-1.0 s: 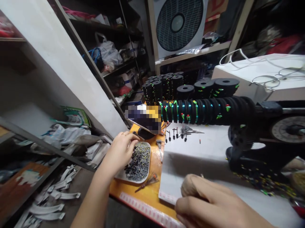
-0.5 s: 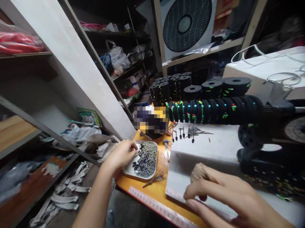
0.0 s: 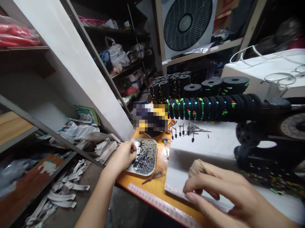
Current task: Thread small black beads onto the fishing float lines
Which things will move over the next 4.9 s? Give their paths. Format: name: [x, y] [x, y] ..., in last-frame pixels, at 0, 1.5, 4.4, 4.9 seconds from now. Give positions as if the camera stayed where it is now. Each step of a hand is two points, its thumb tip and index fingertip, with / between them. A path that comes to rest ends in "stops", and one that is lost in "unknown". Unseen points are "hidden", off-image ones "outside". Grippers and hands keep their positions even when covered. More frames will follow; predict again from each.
left hand: [140, 150]/[138, 147] [172, 185]/[173, 183] unknown
right hand: [194, 188]/[192, 202] [197, 191]/[199, 207] unknown

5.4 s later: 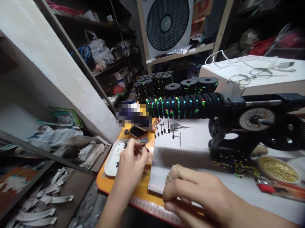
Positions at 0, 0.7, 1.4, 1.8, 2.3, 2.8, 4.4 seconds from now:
grey bead bundle with white stem: [142, 142] [146, 181] [148, 184] [150, 184] [146, 187] [118, 225] [139, 188]
left hand: [145, 149]/[144, 153] [155, 182]/[154, 185] [154, 186]/[154, 189] [156, 187]/[157, 190] [160, 186]/[161, 186] [127, 204]/[127, 205] [156, 166]/[161, 158]

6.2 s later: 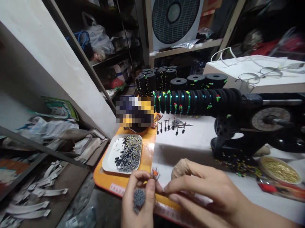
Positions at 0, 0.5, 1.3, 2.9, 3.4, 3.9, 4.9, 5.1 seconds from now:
grey bead bundle with white stem: [139, 199] [147, 199] [146, 196] [150, 202] hidden hidden [151, 198] [153, 200]
orange bead bundle on wire loops: [155, 174] [165, 174] [152, 178] [163, 185] hidden hidden [156, 180] [157, 181]
left hand: [150, 177]/[151, 182] [162, 178]/[162, 180] [159, 180]/[159, 182] [174, 191]/[172, 196] unknown
right hand: [177, 191]/[168, 198] [180, 184]/[171, 188] [178, 179]/[175, 190] [177, 191]/[172, 197] [177, 187]/[174, 199] [178, 188]/[170, 192] [179, 197]/[170, 196] [180, 194]/[174, 195]

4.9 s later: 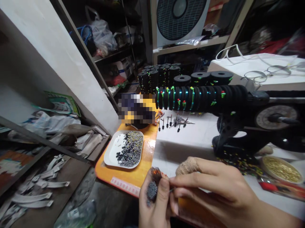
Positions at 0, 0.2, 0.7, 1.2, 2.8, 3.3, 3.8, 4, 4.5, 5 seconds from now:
grey bead bundle with white stem: [152, 191] [153, 193] [137, 175] [158, 169] hidden [150, 177] [97, 141] [113, 137] [124, 158] [145, 173]
orange bead bundle on wire loops: [157, 174] [158, 176] [149, 166] [148, 150] stops
left hand: [163, 177]/[158, 175] [160, 176]/[155, 176] [141, 172]/[144, 159] [169, 174]/[173, 170] unknown
right hand: [180, 190]/[171, 188] [181, 187]/[175, 188] [184, 170]/[184, 180] [184, 165]/[181, 173] [180, 173]/[182, 187] [181, 188]/[174, 190] unknown

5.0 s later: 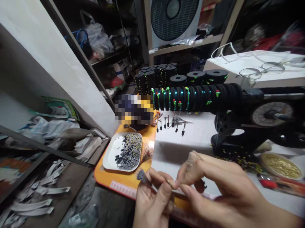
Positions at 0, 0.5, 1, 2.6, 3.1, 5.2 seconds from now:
grey bead bundle with white stem: [142, 177] [143, 177] [141, 182] [134, 186] [158, 174] [139, 216]
left hand: [171, 183]/[163, 187] [171, 184]/[163, 187] [175, 185]/[164, 185] [163, 180]/[156, 169] [174, 175]/[176, 177] [148, 195]/[151, 195]
right hand: [183, 182]/[189, 197] [186, 182]/[189, 196] [178, 183]/[174, 192] [175, 201]/[174, 200] [178, 170]/[174, 177] [182, 192]/[178, 207]

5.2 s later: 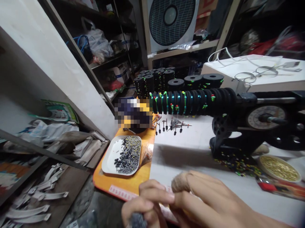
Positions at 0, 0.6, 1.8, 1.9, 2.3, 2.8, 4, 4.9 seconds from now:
grey bead bundle with white stem: [137, 221] [120, 209] hidden hidden [110, 179] [143, 158] [146, 180] [145, 206]
orange bead bundle on wire loops: [147, 155] [147, 155] [147, 155] [147, 155] [147, 155] [149, 155] [152, 168] [154, 192]
left hand: [147, 199]/[150, 200] [136, 195]/[137, 195] unknown
right hand: [180, 197]/[176, 211] [178, 201]/[166, 197] [195, 194]/[177, 200] [190, 192]/[175, 203] [188, 194]/[190, 213] [187, 175]/[186, 186] [182, 177]/[176, 186] [182, 182]/[178, 196]

